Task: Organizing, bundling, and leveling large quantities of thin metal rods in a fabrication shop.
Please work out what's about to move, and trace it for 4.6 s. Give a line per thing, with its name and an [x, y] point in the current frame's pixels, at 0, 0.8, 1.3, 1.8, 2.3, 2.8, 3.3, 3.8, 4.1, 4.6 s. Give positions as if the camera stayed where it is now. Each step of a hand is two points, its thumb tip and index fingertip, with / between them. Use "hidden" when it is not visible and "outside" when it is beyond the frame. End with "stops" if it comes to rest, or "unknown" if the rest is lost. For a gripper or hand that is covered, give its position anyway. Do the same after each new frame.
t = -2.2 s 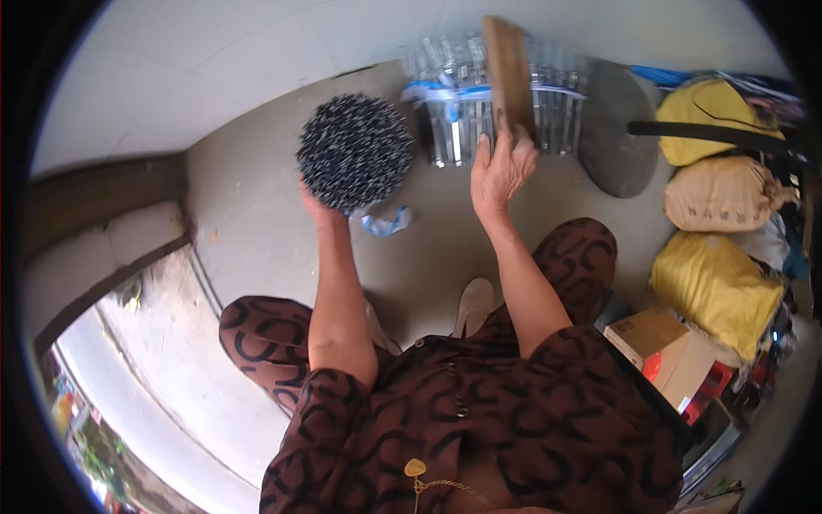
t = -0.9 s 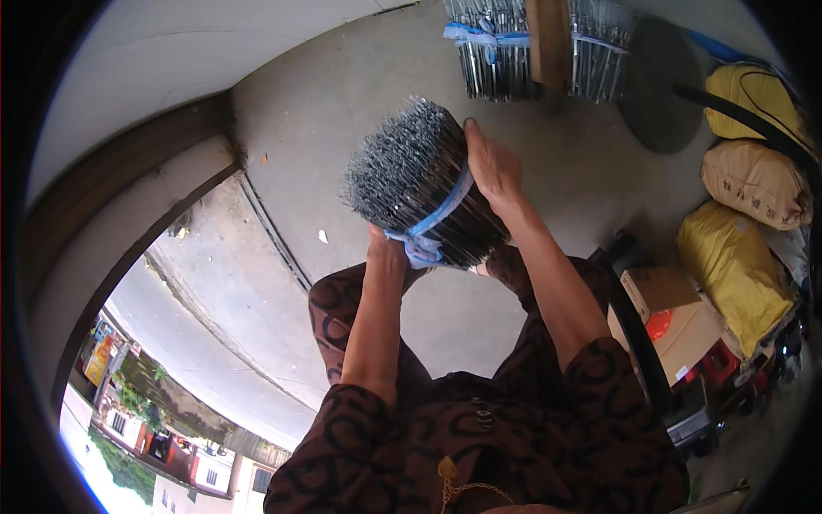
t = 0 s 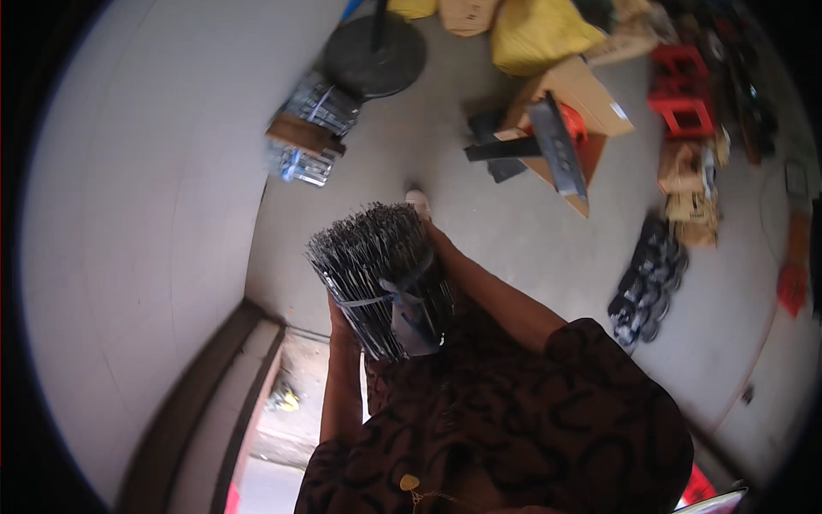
bundle of thin metal rods: [383, 279] [579, 298] [661, 254] [694, 226] [694, 195] [699, 150] [689, 108] [682, 78] [677, 60] [670, 40]
blue and white plastic tie strip: [403, 298] [581, 311] [659, 263] [693, 231] [693, 196] [700, 155] [690, 112] [685, 83] [678, 63] [671, 43]
left hand: [337, 279]/[363, 268] [575, 264]/[583, 274] [664, 218]/[658, 234] [695, 203]/[691, 215] [692, 175]/[690, 182] [697, 132]/[697, 142] [687, 90]/[685, 99] [677, 60]/[676, 69] [673, 45]/[672, 53] [664, 28]/[664, 35]
right hand: [420, 218]/[394, 233] [606, 280]/[591, 271] [669, 262]/[666, 248] [697, 241]/[696, 229] [697, 207]/[695, 196] [703, 162]/[700, 151] [692, 115]/[689, 108] [688, 86]/[682, 79] [682, 68]/[676, 62] [679, 50]/[672, 44]

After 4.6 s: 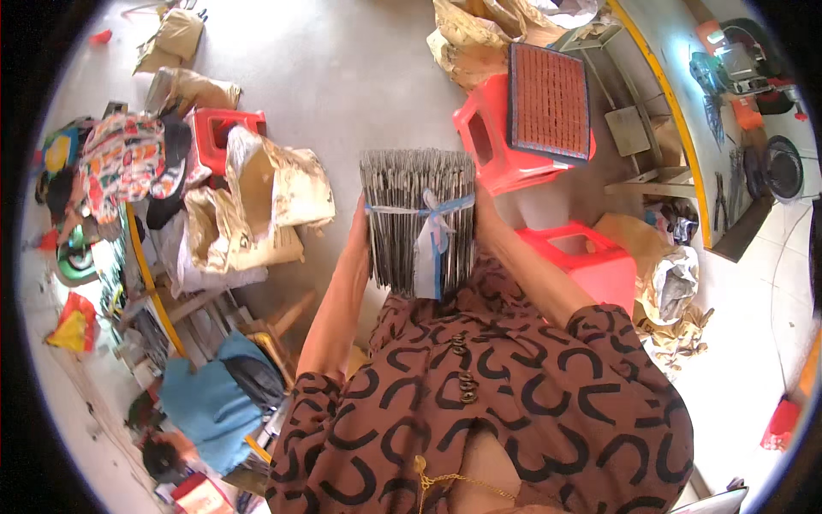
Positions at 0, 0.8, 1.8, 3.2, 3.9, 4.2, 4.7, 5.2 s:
bundle of thin metal rods: [419, 222] [404, 34] outside outside stops
blue and white plastic tie strip: [433, 216] [416, 27] outside outside outside outside outside outside
left hand: [367, 189]/[398, 190] [377, 4]/[399, 12] outside outside outside outside outside outside
right hand: [476, 169]/[442, 177] [464, 6]/[437, 6] outside [669, 51]/[665, 60] outside outside outside outside

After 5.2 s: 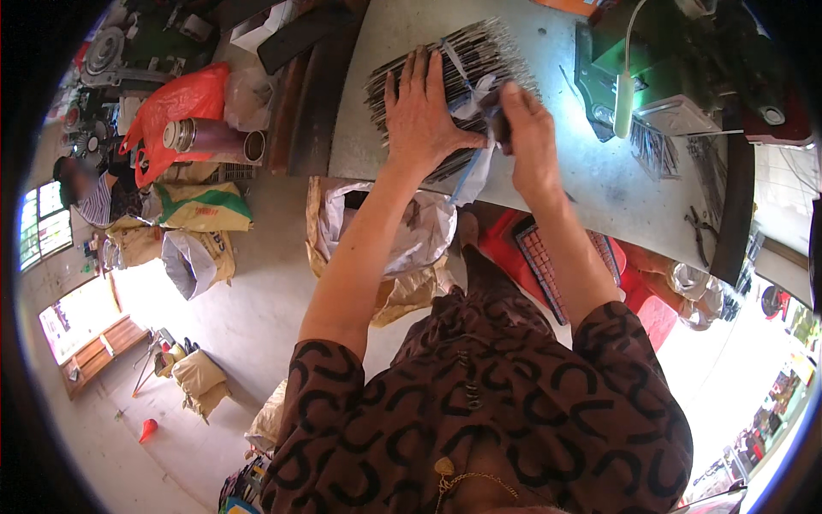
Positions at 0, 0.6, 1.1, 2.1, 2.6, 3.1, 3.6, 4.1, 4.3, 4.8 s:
bundle of thin metal rods: [452, 98] [454, 97] [454, 93] [451, 96] [458, 92] [454, 93] [452, 98] [452, 89] [454, 77] outside
blue and white plastic tie strip: [480, 105] [483, 81] [491, 82] [471, 138] [491, 154] [499, 133] [495, 140] [501, 149] [500, 136] [492, 61]
left hand: [482, 139]/[433, 53] [476, 123]/[434, 51] [487, 136]/[446, 59] [451, 116]/[437, 59] [476, 142]/[450, 54] [481, 141]/[449, 54] [476, 139]/[445, 55] [477, 156]/[467, 66] [476, 142]/[472, 48] [460, 26]/outside
right hand: [504, 86]/[485, 104] [476, 115]/[472, 94] [479, 110]/[484, 100] [464, 199]/[476, 192] [486, 256]/[490, 248] [526, 103]/[509, 115] [506, 173]/[508, 171] [484, 160]/[482, 133] [481, 154]/[479, 116] [486, 75]/[483, 73]

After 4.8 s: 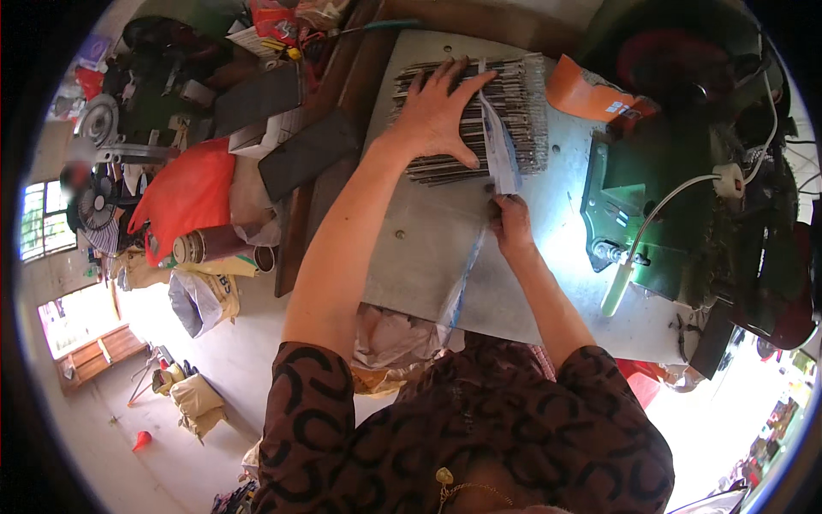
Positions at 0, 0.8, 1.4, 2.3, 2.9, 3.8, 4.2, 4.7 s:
bundle of thin metal rods: [470, 118] [467, 158] [472, 81] [465, 142] [456, 82] [470, 94] [454, 89] [450, 82]
blue and white plastic tie strip: [498, 180] [488, 200] [494, 193] [481, 192] [473, 179] [497, 158] [484, 145] [452, 162]
left hand: [468, 162]/[492, 75] [465, 195]/[475, 97] [481, 122]/[486, 21] [476, 190]/[470, 96] [486, 75]/[444, 21] [479, 149]/[446, 82] [458, 156]/[454, 96] [455, 142]/[455, 99]
right hand: [491, 198]/[488, 194] [469, 225]/[465, 218] [498, 224]/[511, 213] [467, 213]/[461, 216] [472, 202]/[461, 206] [487, 162]/[500, 161] [486, 149]/[497, 146] [449, 163]/[454, 164]

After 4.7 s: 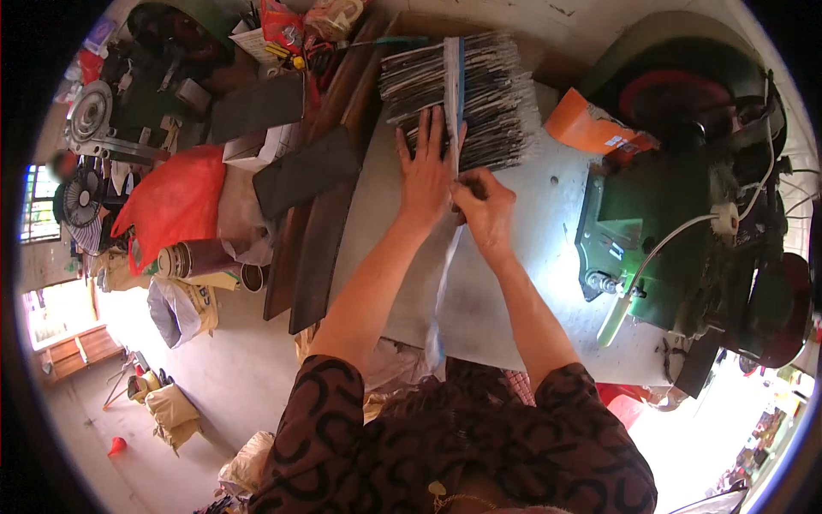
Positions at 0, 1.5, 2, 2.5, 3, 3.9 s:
bundle of thin metal rods: [459, 103] [462, 127] [459, 124] [461, 116] [463, 101] [461, 107]
blue and white plastic tie strip: [456, 186] [456, 274] [477, 324] [479, 312] [477, 238] [462, 263]
right hand: [453, 187]/[457, 188] [428, 377]/[420, 361] [461, 412]/[457, 406] [508, 409]/[517, 394] [486, 185]/[503, 181] [490, 198]/[505, 200]

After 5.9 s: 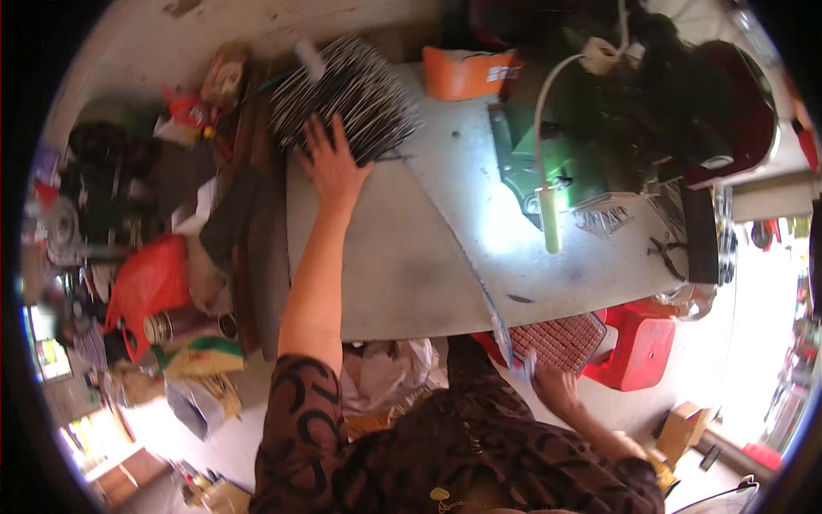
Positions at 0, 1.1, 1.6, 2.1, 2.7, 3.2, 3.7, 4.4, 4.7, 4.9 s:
bundle of thin metal rods: [344, 103] [351, 105] [352, 98] [351, 97] [364, 121] [358, 113] [364, 120] [374, 132] [363, 154] [363, 154]
blue and white plastic tie strip: [485, 293] [474, 316] [467, 314] [473, 310] [503, 315] [494, 381] [499, 386] [498, 382] [494, 407] [486, 408]
left hand: [372, 161]/[337, 114] [385, 135]/[363, 98] [395, 154]/[362, 105] [396, 155]/[365, 108] [389, 160]/[354, 107] [382, 169]/[361, 112] unknown
right hand: [534, 379]/[538, 376] [455, 201]/[460, 189] [442, 214]/[450, 209] [449, 207]/[444, 211] [534, 387]/[537, 384] [549, 440]/[551, 439] [546, 423]/[546, 423] [542, 384]/[542, 381] [497, 388]/[493, 380] [501, 385]/[494, 375]

